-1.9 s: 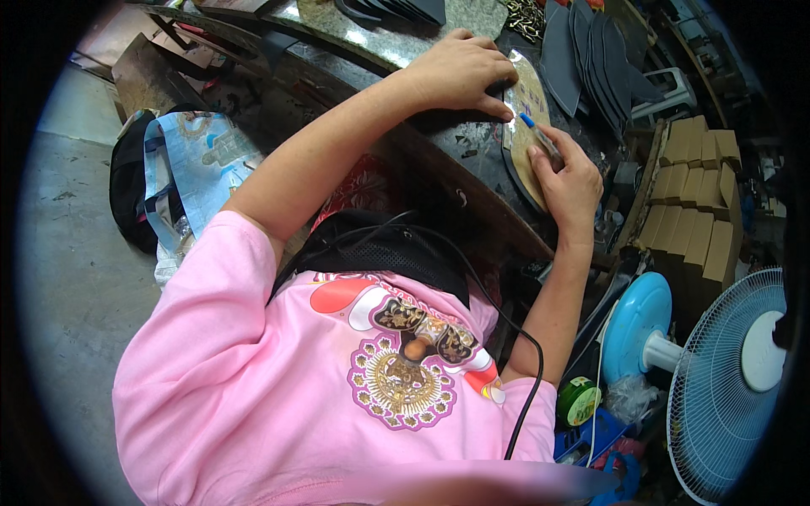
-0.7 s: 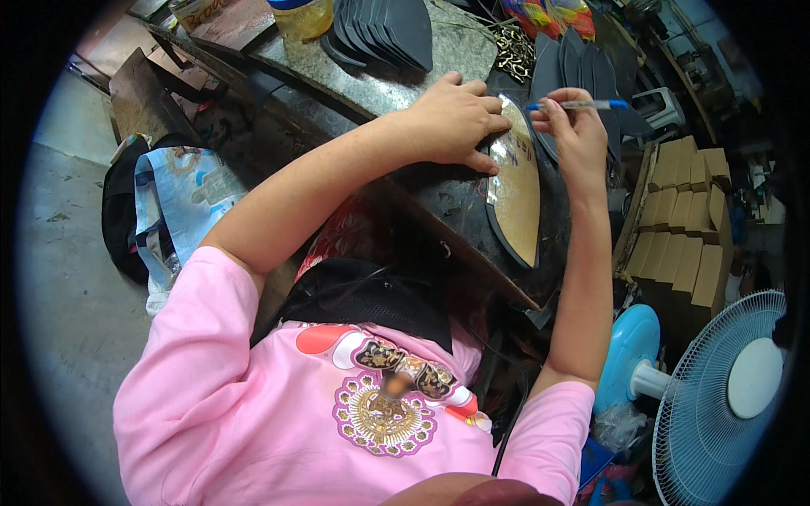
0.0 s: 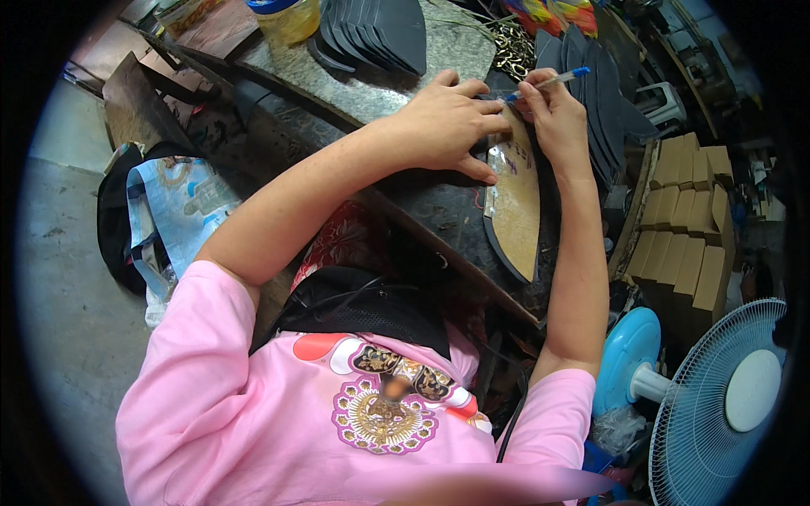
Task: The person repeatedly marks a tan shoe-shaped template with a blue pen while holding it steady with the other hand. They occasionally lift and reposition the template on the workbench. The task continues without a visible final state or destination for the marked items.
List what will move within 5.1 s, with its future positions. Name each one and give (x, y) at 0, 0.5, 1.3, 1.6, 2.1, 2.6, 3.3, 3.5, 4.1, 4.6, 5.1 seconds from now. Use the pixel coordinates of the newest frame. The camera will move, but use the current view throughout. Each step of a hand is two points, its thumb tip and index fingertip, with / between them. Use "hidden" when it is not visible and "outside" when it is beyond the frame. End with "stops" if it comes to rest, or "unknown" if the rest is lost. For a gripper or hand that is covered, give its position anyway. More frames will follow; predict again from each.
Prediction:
blue-capped ballpoint pen: (547, 83) (561, 80) (559, 93) (526, 82) (565, 110) (553, 129) (559, 147) (526, 158) (556, 168) (521, 193) (541, 192)
tan shoe-shaped template: (513, 192) (513, 192) (513, 191) (513, 205) (516, 193) (511, 194) (511, 194) (500, 188) (510, 186) (508, 159) (507, 171)
left hand: (487, 178)/(503, 127) (487, 179)/(502, 127) (487, 173)/(492, 99) (486, 173)/(492, 98) (488, 171)/(500, 98) (486, 169)/(503, 121) (491, 158)/(507, 119) (493, 159)/(508, 116) (492, 157)/(507, 117) (493, 166)/(507, 113) (492, 170)/(508, 115)
right hand: (520, 82)/(524, 81) (527, 77)/(530, 79) (533, 80)/(531, 81) (515, 83)/(518, 86) (540, 97)/(532, 101) (511, 125)/(514, 122) (520, 140)/(518, 141) (495, 152)/(504, 145) (524, 164)/(519, 162) (494, 182)/(502, 173) (495, 193)/(501, 189)

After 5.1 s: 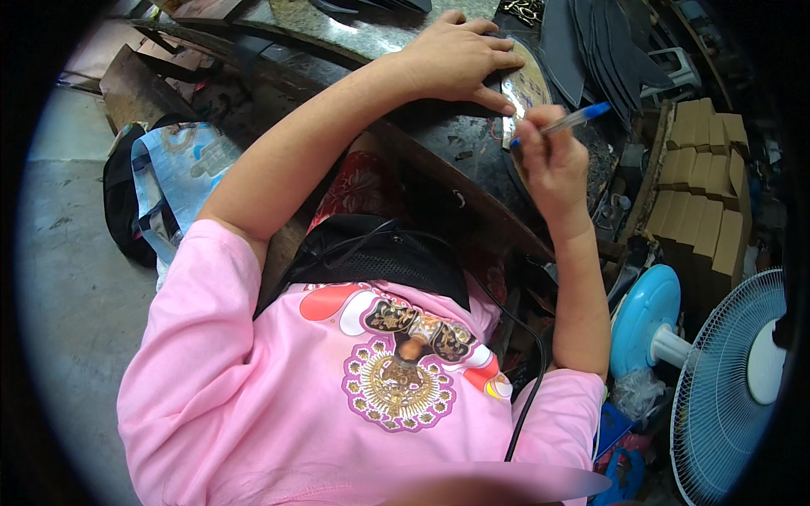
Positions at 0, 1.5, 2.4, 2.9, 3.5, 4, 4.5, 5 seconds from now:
blue-capped ballpoint pen: (559, 125) (604, 92) (590, 122) (633, 152) (551, 126) (540, 130) (532, 135) (535, 136)
tan shoe-shaped template: (523, 111) (561, 98) (556, 107) (603, 107) (536, 125) stops
dark gray shoe piece: (514, 175) (524, 37) hidden hidden hidden hidden hidden hidden
dark gray shoe piece: hidden hidden outside (529, 133) (514, 171) (516, 181) stops
left hand: (507, 109)/(519, 56) (508, 97)/(512, 45) (430, 27)/(431, 11) (515, 149)/(531, 130) (503, 111)/(513, 60) (514, 122)/(512, 49) (507, 122)/(516, 68) (502, 121)/(514, 74)
right hand: (512, 126)/(518, 123) (592, 99)/(601, 81) (576, 124)/(570, 106) (617, 134)/(617, 112) (551, 148)/(547, 115) (547, 154)/(544, 115) (544, 157)/(541, 120) (547, 156)/(540, 122)

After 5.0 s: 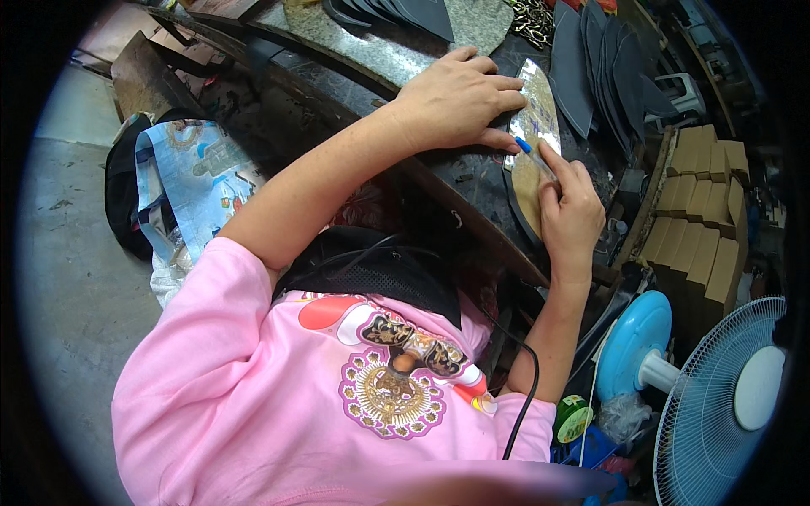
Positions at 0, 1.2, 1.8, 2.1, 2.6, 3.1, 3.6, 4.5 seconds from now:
blue-capped ballpoint pen: (537, 161) (546, 149) (540, 155) (535, 161) (531, 164) (532, 164) (530, 161) (573, 145)
right hand: (547, 181)/(543, 147) (549, 173)/(547, 142) (545, 174)/(544, 146) (545, 183)/(544, 149) (548, 185)/(545, 148) (549, 185)/(546, 148) (546, 182)/(545, 149) (523, 144)/(535, 145)

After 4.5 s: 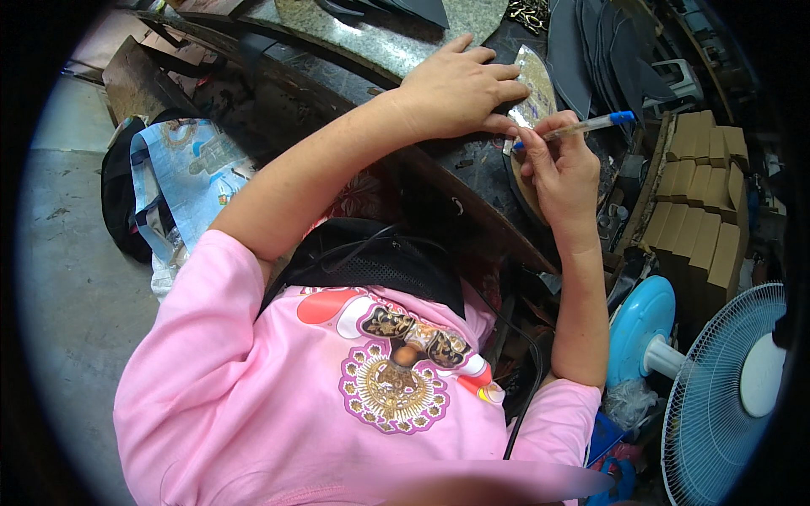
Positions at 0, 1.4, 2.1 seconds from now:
blue-capped ballpoint pen: (573, 129) (592, 122) (583, 78)
tan shoe-shaped template: (530, 120) (533, 141) (535, 140)
left hand: (511, 131)/(521, 87) (501, 138)/(524, 84) (506, 141)/(522, 61)
right hand: (523, 129)/(535, 130) (543, 112)/(547, 116) (537, 77)/(540, 80)

